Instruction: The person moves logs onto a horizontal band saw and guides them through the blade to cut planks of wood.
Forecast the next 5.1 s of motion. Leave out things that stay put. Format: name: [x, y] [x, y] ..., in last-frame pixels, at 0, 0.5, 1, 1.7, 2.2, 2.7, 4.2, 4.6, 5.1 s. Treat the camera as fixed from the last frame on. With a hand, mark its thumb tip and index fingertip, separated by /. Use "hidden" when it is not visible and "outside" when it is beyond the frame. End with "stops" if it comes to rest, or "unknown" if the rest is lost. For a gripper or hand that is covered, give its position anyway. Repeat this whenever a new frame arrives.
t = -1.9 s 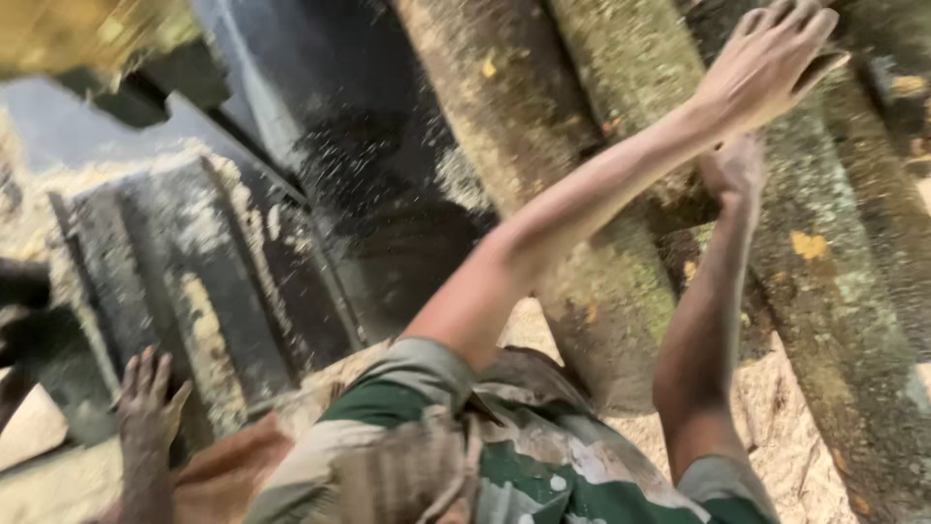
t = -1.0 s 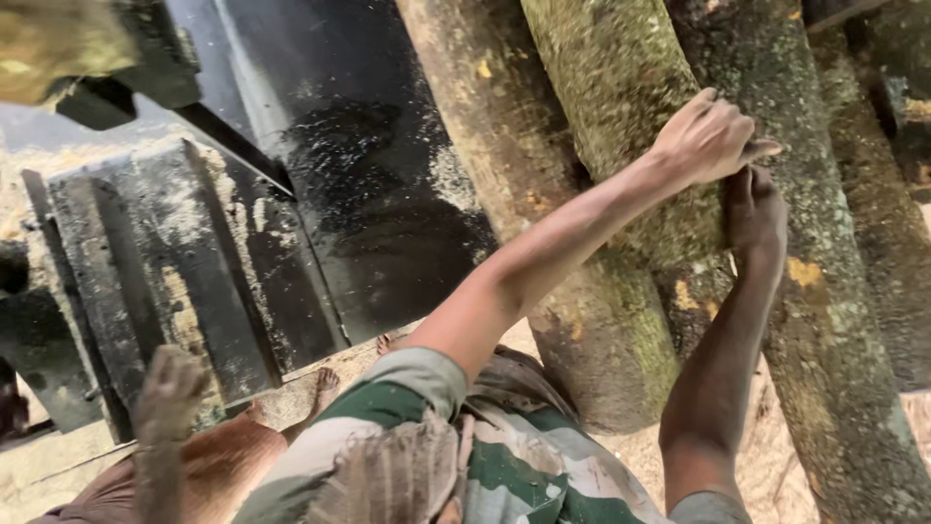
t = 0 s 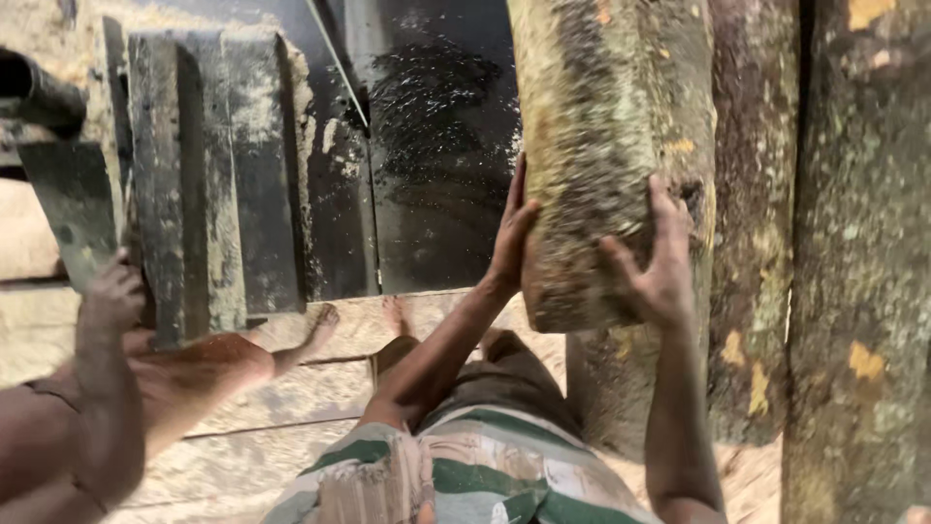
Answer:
slender mossy log: [586, 160] [482, 192] [475, 201] [448, 199] [449, 243] [423, 323] [414, 471] [412, 460] [407, 418]
left hand: [537, 207]/[520, 155] [466, 249]/[442, 205] [455, 267]/[457, 280] [423, 334]/[407, 335] [437, 296]/[488, 332] [400, 353]/[451, 375] outside/[425, 521] [360, 502]/[416, 489] [361, 472]/[414, 462]
right hand: [609, 242]/[663, 183] [493, 270]/[531, 239] [513, 250]/[514, 280] [499, 308]/[480, 298] [503, 302]/[462, 316] [471, 377]/[434, 364] outside/[435, 509] [466, 515]/[425, 499] [461, 480]/[412, 472]

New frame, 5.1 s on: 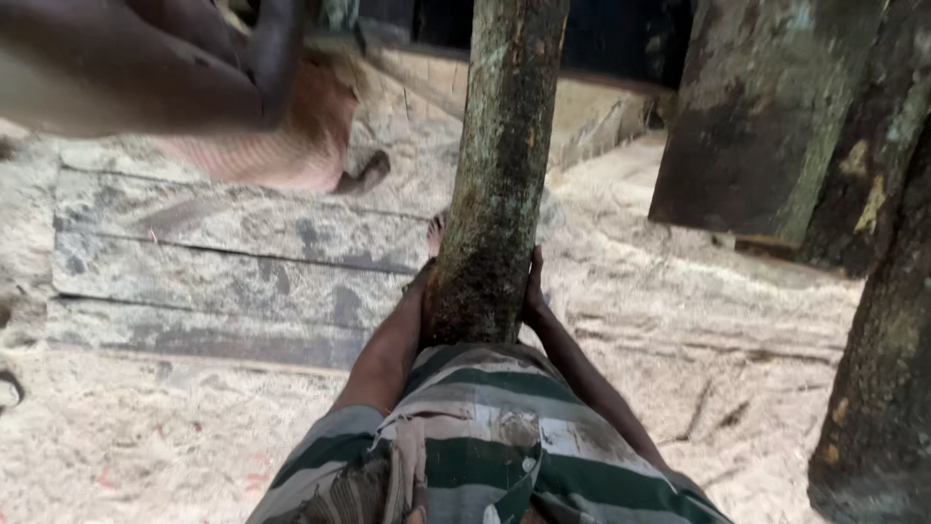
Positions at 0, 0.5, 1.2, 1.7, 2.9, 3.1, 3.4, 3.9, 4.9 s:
slender mossy log: [500, 167] [506, 136] [504, 136] [501, 130] [524, 16] [524, 5] outside outside outside
left hand: [445, 206]/[488, 230] [453, 190]/[493, 213] [448, 180]/[485, 200] [445, 163]/[480, 184] [466, 25]/[490, 69] [465, 16]/[488, 61] [448, 20]/[472, 63] [500, 9]/[468, 39] outside
right hand: [542, 237]/[483, 241] [548, 214]/[491, 218] [545, 212]/[492, 216] [543, 193]/[488, 201] [571, 52]/[517, 80] [576, 37]/[546, 64] [536, 23]/[570, 24] outside outside

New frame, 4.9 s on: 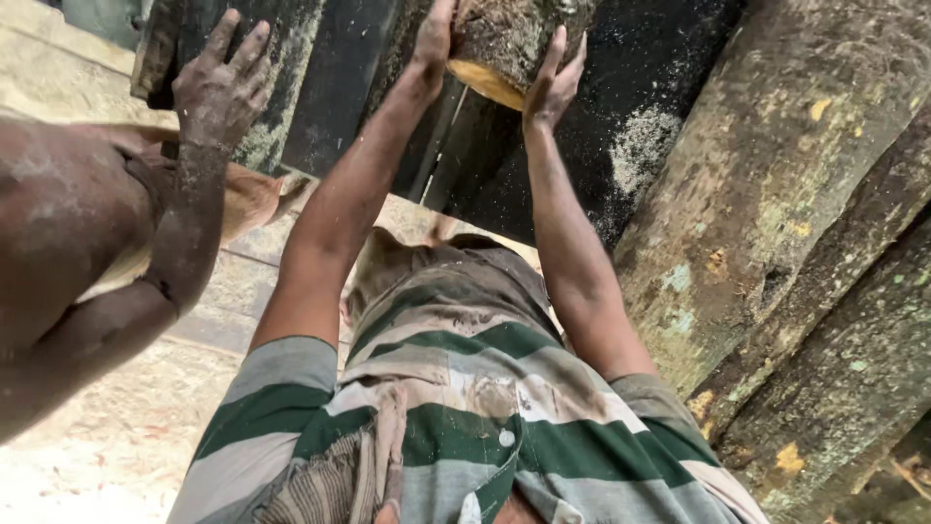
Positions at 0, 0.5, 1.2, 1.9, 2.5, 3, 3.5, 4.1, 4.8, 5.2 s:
slender mossy log: [512, 41] hidden hidden hidden [517, 248] [404, 327] [391, 340] [416, 265] [471, 145] [472, 141]
half log with sawn face: hidden hidden hidden hidden [583, 253] [599, 180] stops
left hand: outside [398, 99]/[428, 61] [326, 327]/[326, 325] [396, 259]/[381, 241] [488, 297]/[497, 286] [372, 430]/[374, 386] [354, 479]/[321, 409] [390, 382]/[358, 305] [467, 196]/[453, 132] [433, 171]/[431, 149]

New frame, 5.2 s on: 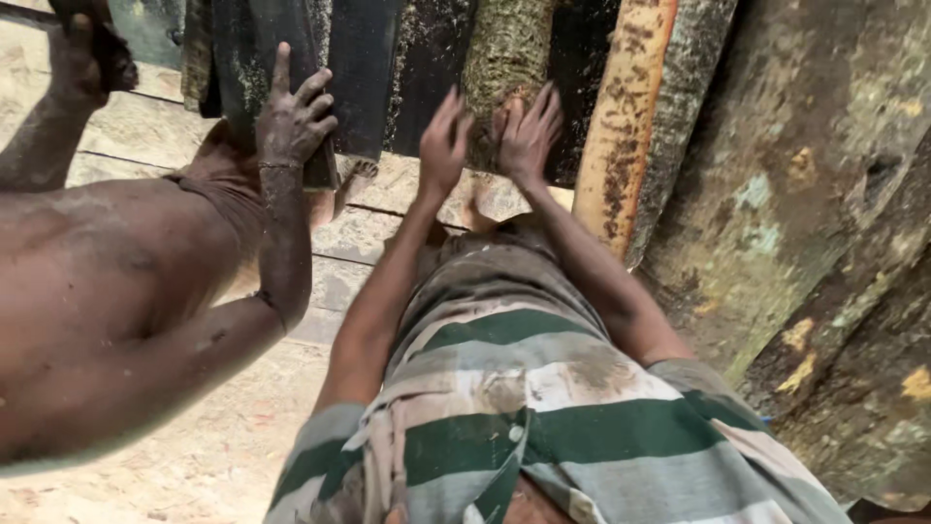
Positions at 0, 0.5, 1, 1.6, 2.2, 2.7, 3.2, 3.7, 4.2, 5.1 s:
slender mossy log: [508, 70] hidden hidden hidden [507, 220] [419, 297] [431, 223] [458, 107] outside hidden
half log with sawn face: [647, 124] [647, 124] [647, 124] [647, 124] [647, 124] [647, 124] [647, 124] [647, 124] [647, 124] [592, 124]
left hand: [471, 112]/[466, 90] [366, 310]/[374, 318] [395, 235]/[388, 234] [411, 297]/[395, 285] [501, 265]/[496, 252] [404, 405]/[399, 387] [421, 312]/[419, 299] [433, 240]/[424, 177] [470, 23]/outside [562, 189]/[545, 153]

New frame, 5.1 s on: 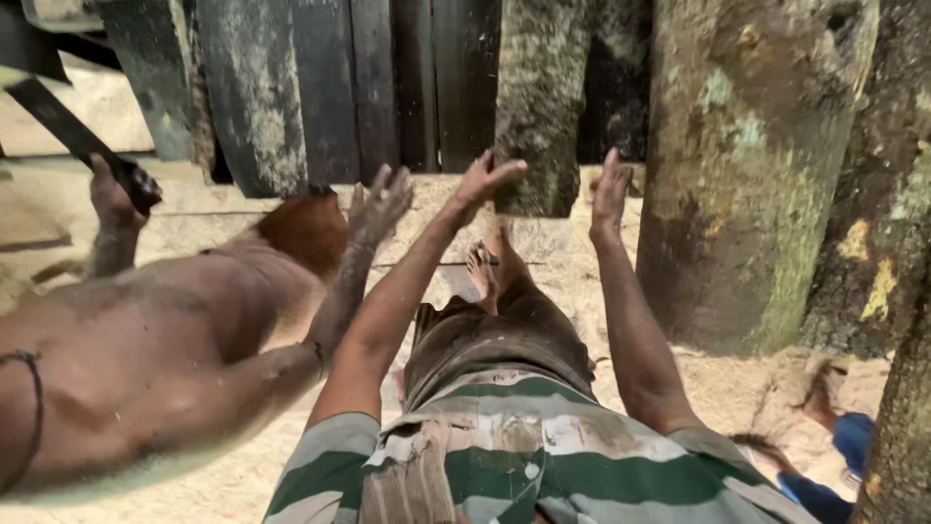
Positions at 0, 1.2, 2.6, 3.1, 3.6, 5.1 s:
half log with sawn face: [541, 102] [526, 239] [500, 261] [490, 206] [486, 143] hidden
left hand: [527, 164]/[514, 147] [464, 340]/[474, 337] [442, 382]/[445, 396] [434, 318]/[440, 315] [432, 229]/[433, 233] [353, 207]/[334, 208]
right hand: [612, 141]/[610, 136] [539, 270]/[505, 264] [512, 310]/[515, 291] [506, 235]/[501, 222] [469, 205]/[507, 175] unknown

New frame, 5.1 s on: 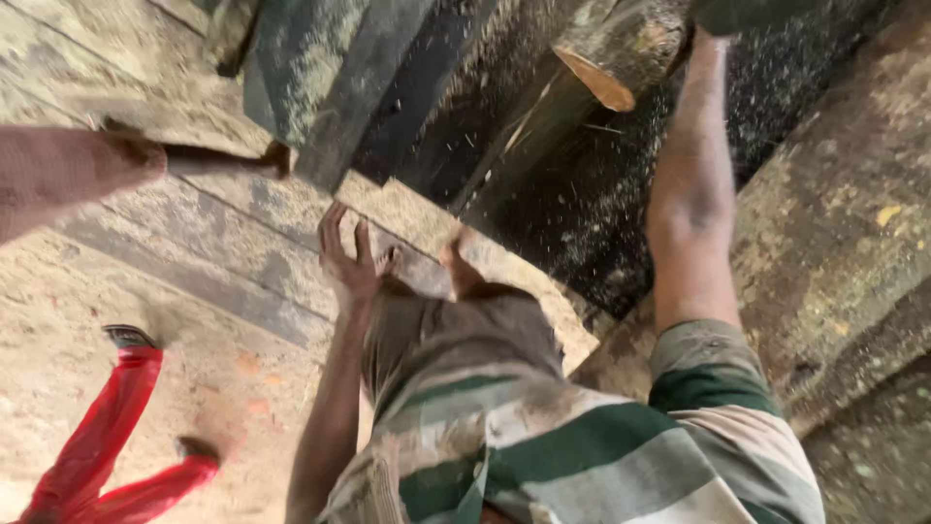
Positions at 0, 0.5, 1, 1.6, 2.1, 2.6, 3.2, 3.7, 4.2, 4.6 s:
half log with sawn face: hidden hidden [673, 5] [599, 172] [535, 265] [465, 332] [508, 280] [507, 280] [498, 290] [515, 276]
left hand: [367, 216]/[344, 200] [387, 273]/[377, 259] [389, 241]/[370, 219] [235, 159]/[128, 137] [372, 272]/[347, 232] [15, 189]/outside [350, 198]/[334, 143] [18, 207]/outside [124, 205]/[108, 195] [448, 268]/[423, 203]

